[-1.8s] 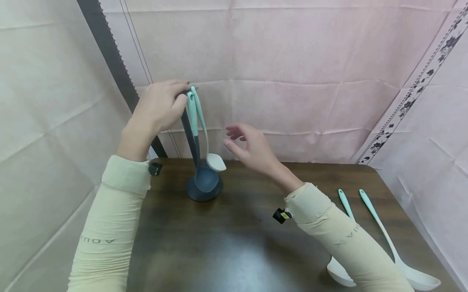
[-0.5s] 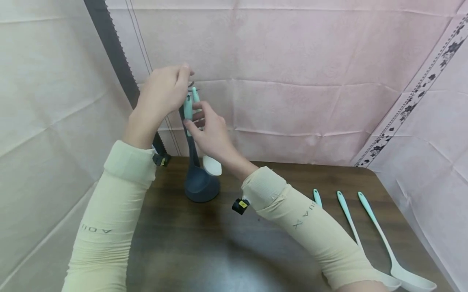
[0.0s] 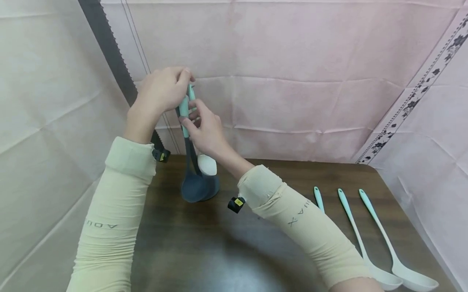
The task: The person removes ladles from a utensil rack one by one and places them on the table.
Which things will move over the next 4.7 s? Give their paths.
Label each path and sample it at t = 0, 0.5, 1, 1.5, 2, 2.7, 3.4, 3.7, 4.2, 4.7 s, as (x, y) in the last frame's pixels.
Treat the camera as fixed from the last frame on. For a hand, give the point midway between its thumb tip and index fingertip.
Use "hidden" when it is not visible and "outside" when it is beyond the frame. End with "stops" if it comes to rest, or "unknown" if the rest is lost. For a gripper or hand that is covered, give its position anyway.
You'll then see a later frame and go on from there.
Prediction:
dark gray ladle with mint handle: (188, 152) (200, 150) (201, 150) (206, 152) (215, 152) (230, 153) (237, 159) (240, 162) (247, 168) (259, 181)
right hand: (181, 112) (185, 113) (187, 112) (190, 113) (199, 121) (217, 120) (227, 124) (231, 127) (242, 132) (255, 142)

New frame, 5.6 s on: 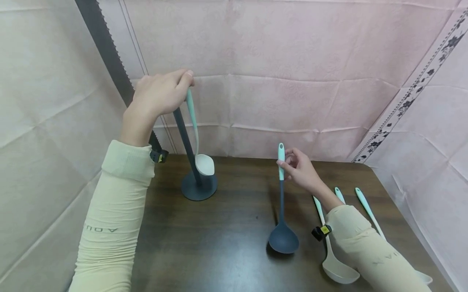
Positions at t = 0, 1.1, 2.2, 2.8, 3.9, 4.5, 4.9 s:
dark gray ladle with mint handle: (282, 199) (300, 224) (300, 231) (299, 233) (302, 264) stops
right hand: (277, 160) (296, 184) (293, 197) (293, 199) (250, 165) (201, 133) (200, 127)

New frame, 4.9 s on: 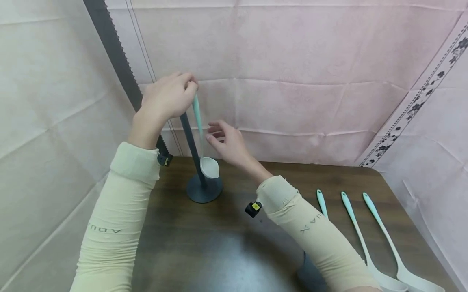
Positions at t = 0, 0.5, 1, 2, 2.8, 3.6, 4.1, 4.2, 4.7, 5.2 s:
white ladle with mint handle: (201, 136) (201, 136) (202, 138) (205, 145) (213, 146) (212, 142) (213, 142) (214, 142) (213, 141) (220, 143)
right hand: (205, 130) (198, 125) (195, 119) (197, 126) (200, 123) (203, 123) (203, 123) (204, 123) (204, 122) (214, 120)

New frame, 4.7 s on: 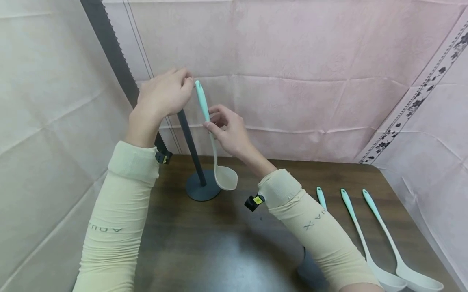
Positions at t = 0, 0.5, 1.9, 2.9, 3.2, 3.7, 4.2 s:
white ladle with mint handle: (212, 139) (220, 141) (240, 159) (253, 182) (257, 189) (265, 201) (268, 213)
right hand: (203, 120) (213, 117) (235, 133) (250, 154) (253, 162) (260, 173) (263, 185)

